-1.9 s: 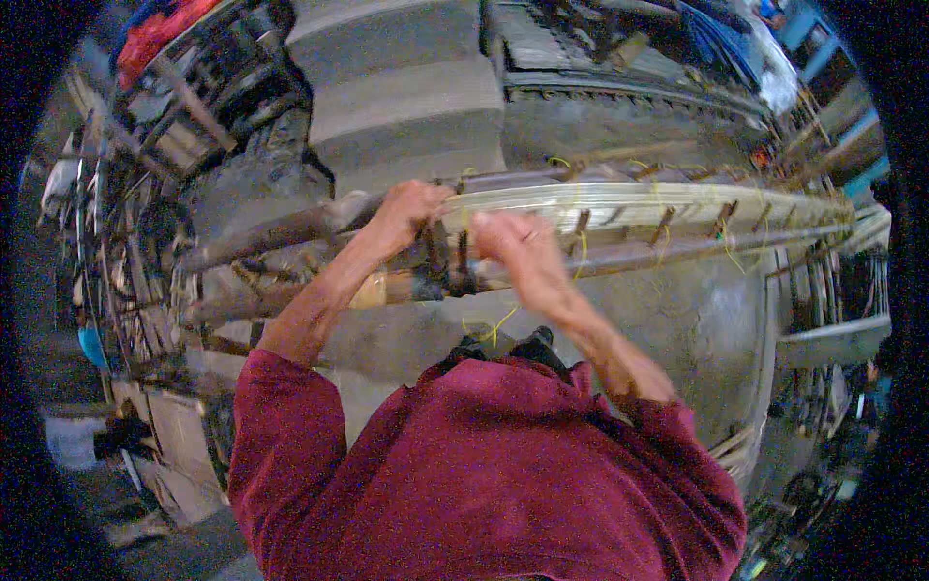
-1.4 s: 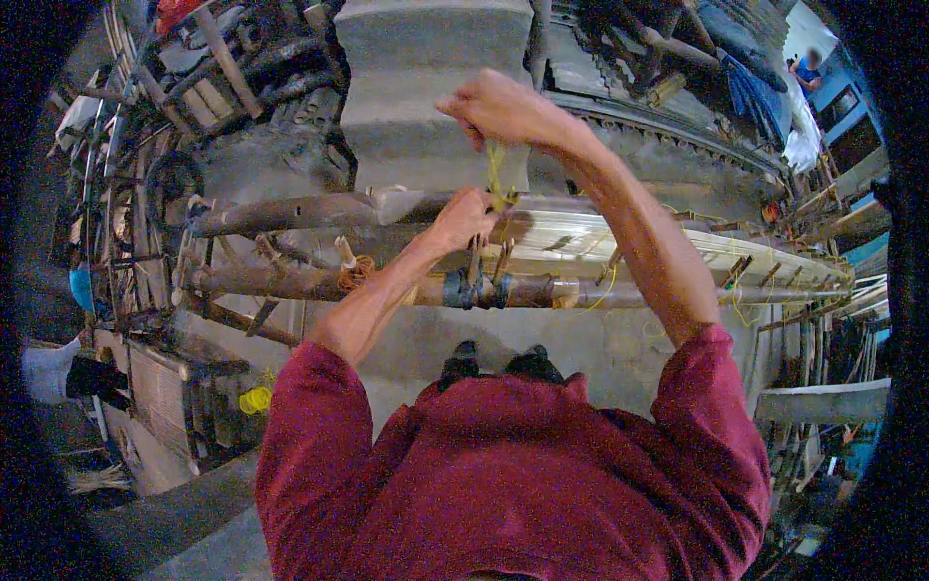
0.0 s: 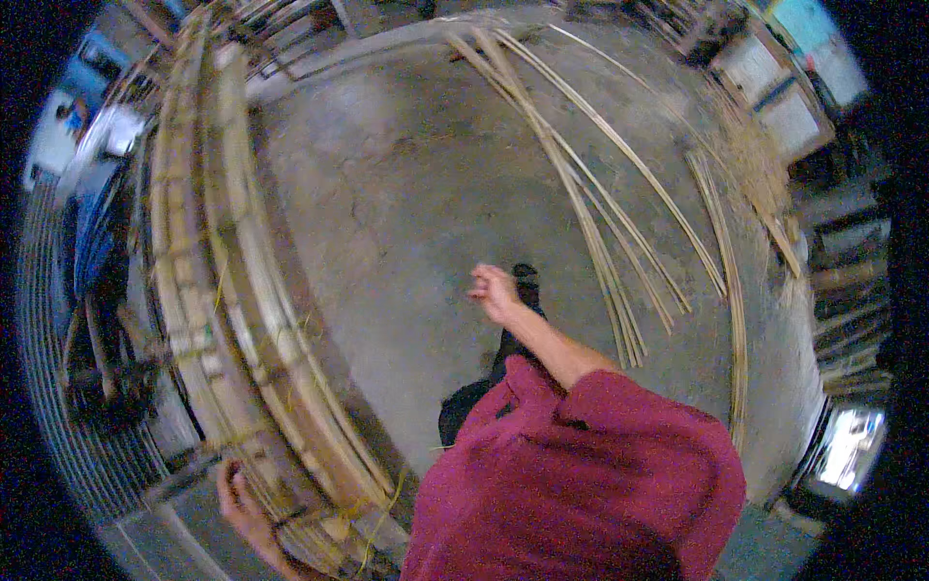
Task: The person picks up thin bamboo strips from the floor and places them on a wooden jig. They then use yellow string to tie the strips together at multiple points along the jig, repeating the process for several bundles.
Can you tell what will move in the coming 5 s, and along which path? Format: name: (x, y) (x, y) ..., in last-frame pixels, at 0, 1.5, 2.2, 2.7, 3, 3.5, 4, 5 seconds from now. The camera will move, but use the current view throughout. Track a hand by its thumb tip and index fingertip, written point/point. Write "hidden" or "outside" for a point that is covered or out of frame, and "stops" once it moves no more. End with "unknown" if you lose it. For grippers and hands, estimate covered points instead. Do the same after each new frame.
long thin bamboo strip: (578, 203) (563, 81) (236, 118) (183, 147) (166, 161) (168, 242) (198, 350) (210, 335)
left hand: (247, 476)/(237, 464) (549, 280)/(544, 287) (377, 342)/(351, 351) (286, 420)/(289, 427) (248, 476)/(258, 482) (273, 476)/(267, 479) (240, 422)/(231, 418) (200, 383)/(211, 381)
right hand: (473, 274)/(470, 271) (593, 151)/(598, 148) (209, 12)/(207, 16) (194, 116)/(193, 118) (187, 153)/(187, 156) (172, 202)/(161, 195) (188, 301)/(185, 300) (300, 400)/(297, 394)

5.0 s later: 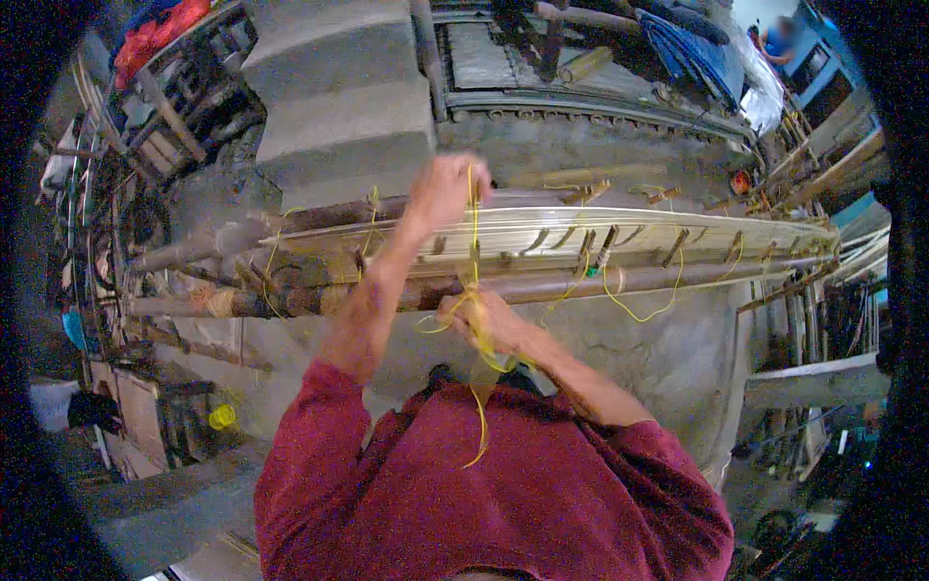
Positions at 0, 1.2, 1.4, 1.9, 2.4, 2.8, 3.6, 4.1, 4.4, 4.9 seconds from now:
yellow string: (475, 261) (530, 249) (543, 246) (543, 246) (543, 246) (543, 246) (470, 184) (489, 211) stops
yellow string: (581, 254) (623, 192) (594, 216) (637, 180) (596, 164) (590, 145) (562, 219) (592, 225) stops
yellow string: (675, 276) (675, 276) (675, 276) (675, 276) (675, 276) (675, 276) (675, 276) (678, 245) (717, 225) (700, 221)
left hand: (488, 173)/(487, 188) (590, 136)/(580, 145) (569, 160)/(559, 160) (581, 104)/(582, 110) (570, 40)/(576, 48) (581, 16)/(590, 20) (424, 71)/(421, 58) (647, 216)/(641, 209) (644, 203)/(635, 204) (647, 196)/(635, 208)
right hand: (442, 322)/(449, 317) (543, 309)/(548, 306) (542, 305)/(548, 305) (641, 152)/(634, 172) (541, 304)/(548, 304) (596, 199)/(602, 191) (549, 181)/(551, 180) (667, 251)/(670, 259) (660, 160)/(659, 170) (663, 261)/(654, 258)

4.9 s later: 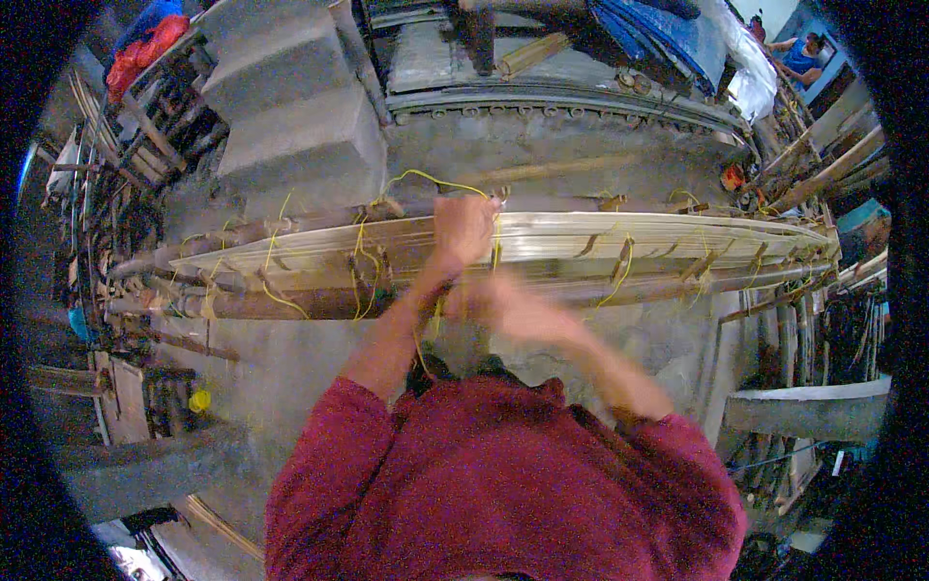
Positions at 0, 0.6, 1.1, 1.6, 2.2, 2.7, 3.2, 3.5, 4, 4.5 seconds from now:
yellow string: (172, 257) (172, 257) (172, 257) (172, 257) (172, 257) (172, 257) (172, 257) (172, 257) (172, 257) (192, 261)
yellow string: (225, 254) (225, 254) (225, 254) (225, 254) (225, 254) (213, 248) (211, 251) (255, 238) (177, 255) (177, 255)
yellow string: (627, 254) (623, 255) (579, 219) (608, 231) hidden hidden hidden hidden hidden hidden
left hand: (498, 203)/(488, 219) (593, 210)/(579, 203) (606, 222)/(600, 223) (601, 200)/(594, 200) (278, 160)/(283, 147) (250, 227)/(255, 218) (253, 203)/(259, 216) (322, 162)/(320, 168) (185, 223)/(189, 223) (222, 234)/(227, 231)
right hand: (473, 290)/(461, 286) (613, 263)/(617, 274) (610, 193)/(610, 201) (588, 296)/(593, 299) (338, 351)/(333, 342) (221, 225)/(221, 239) (220, 287)/(227, 284) (222, 308)/(231, 303) (186, 279)/(195, 280) (152, 245)/(167, 256)

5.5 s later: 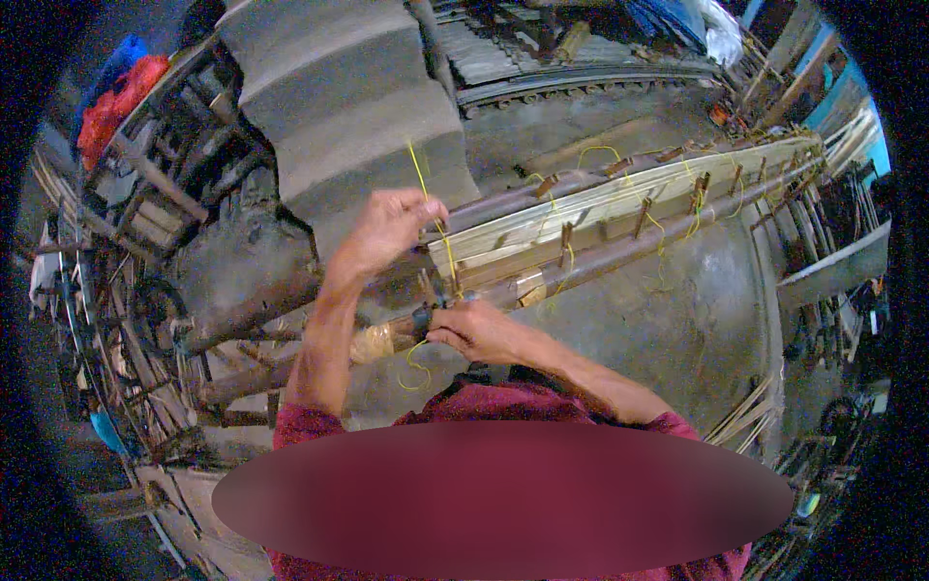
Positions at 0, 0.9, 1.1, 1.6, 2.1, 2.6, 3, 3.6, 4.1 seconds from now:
yellow string: (679, 177) (679, 177) (679, 177) (700, 147) (703, 159) (741, 149) stops
yellow string: (781, 155) (781, 155) (781, 155) (781, 155) (781, 155) (781, 155) (770, 156) (786, 121) (770, 148)
left hand: (435, 206)/(434, 223) (633, 118)/(614, 113) (692, 150)/(669, 151) (700, 99)/(695, 87) (677, 121)/(673, 116) (754, 153)/(745, 142) (748, 150)/(746, 147) (749, 142)/(741, 147) (730, 115)/(722, 118)
right hand: (436, 340)/(444, 335) (740, 249)/(735, 247) (757, 223)/(753, 221) (710, 191)/(713, 194) (713, 211)/(713, 208) (768, 176)/(774, 173) (771, 176)/(772, 180) (773, 146)/(768, 145) (780, 186)/(780, 185)

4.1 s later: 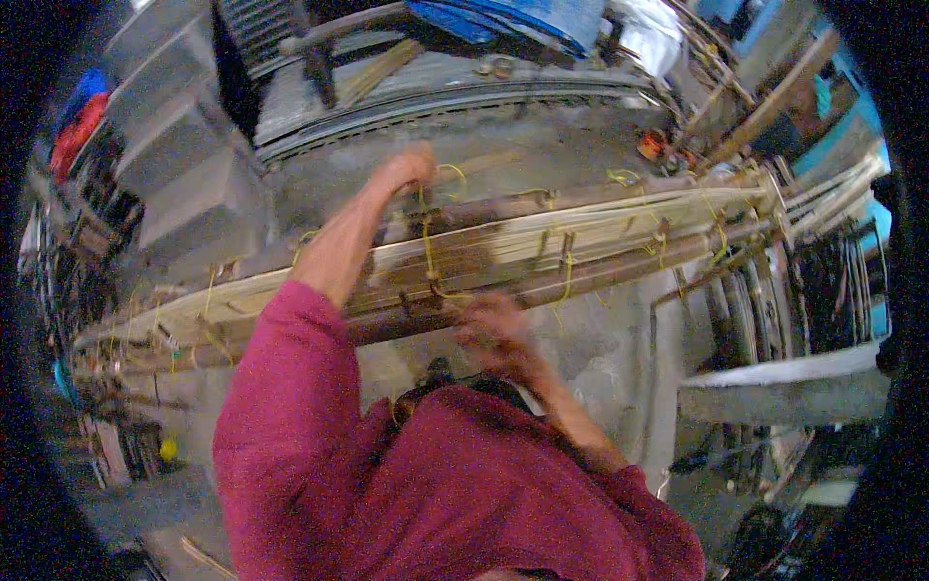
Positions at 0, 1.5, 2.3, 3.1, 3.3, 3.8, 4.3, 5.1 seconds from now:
yellow string: (566, 269) (548, 214) (592, 220) (592, 220) (592, 220) (592, 220) (592, 220) hidden
yellow string: (658, 232) (658, 232) (628, 173) (646, 201) (665, 222) stops
yellow string: (721, 232) (721, 232) (721, 232) (721, 232) (705, 201) (655, 155) (697, 198) (673, 213)
yellow string: hidden (751, 204) (751, 204) (751, 204) (751, 204) (751, 204) (751, 204) (710, 158)
left hand: (447, 166)/(430, 174) (535, 155)/(528, 170) (613, 201)/(598, 206) (592, 160)/(579, 155) (667, 170)/(657, 160) (682, 192)/(668, 197) (677, 146)/(672, 160) (722, 194)/(712, 198)
right hand: (483, 322)/(488, 318) (526, 320)/(520, 317) (598, 162)/(595, 157) (651, 284)/(654, 278) (704, 239)/(707, 241) (672, 112)/(671, 114) (696, 274)/(696, 269) (733, 109)/(728, 101)

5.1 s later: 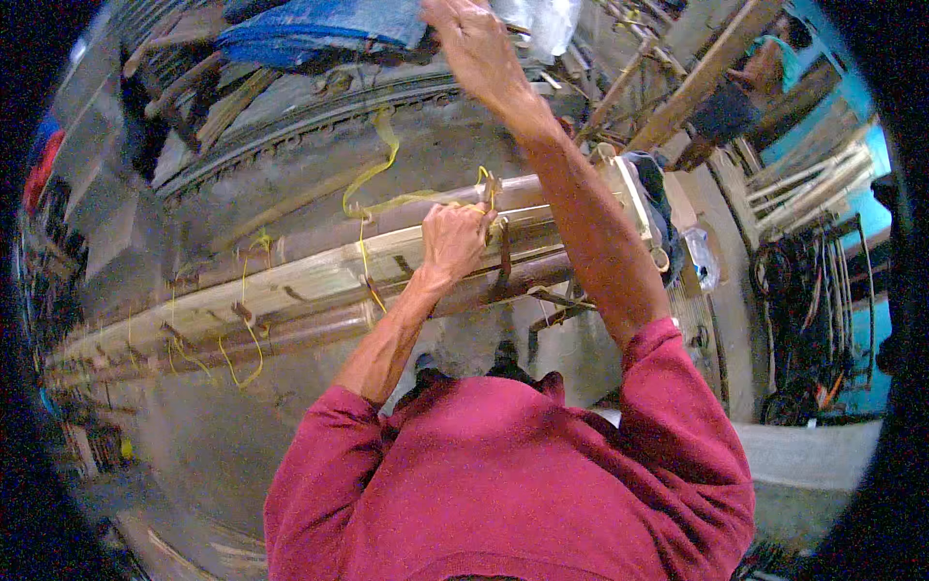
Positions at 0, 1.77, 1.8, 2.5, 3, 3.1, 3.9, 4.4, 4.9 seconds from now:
small bunch of bamboo strips: hidden hidden hidden hidden (335, 573) (335, 573) (355, 540) (310, 526) (298, 525)
wide bunch of bamboo strips: hidden hidden hidden hidden (320, 577) (320, 577) (320, 577) outside (319, 560)
yellow string: (385, 174) (542, 136) (558, 184) (571, 301) hidden hidden hidden hidden hidden
left hand: (488, 214)/(474, 221) (594, 215)/(588, 217) (593, 213)/(586, 217) (624, 227)/(623, 223) (382, 508)/(384, 501) (389, 512)/(395, 511) (464, 525)/(464, 540) (425, 532)/(418, 549) (406, 522)/(402, 530)
right hand: (432, 70)/(429, 59) (613, 203)/(605, 202) (601, 246)/(588, 237) (491, 414)/(488, 407) (307, 357)/(306, 349) (346, 377)/(348, 372) (423, 504)/(426, 500) (406, 506)/(409, 503) (380, 491)/(379, 487)

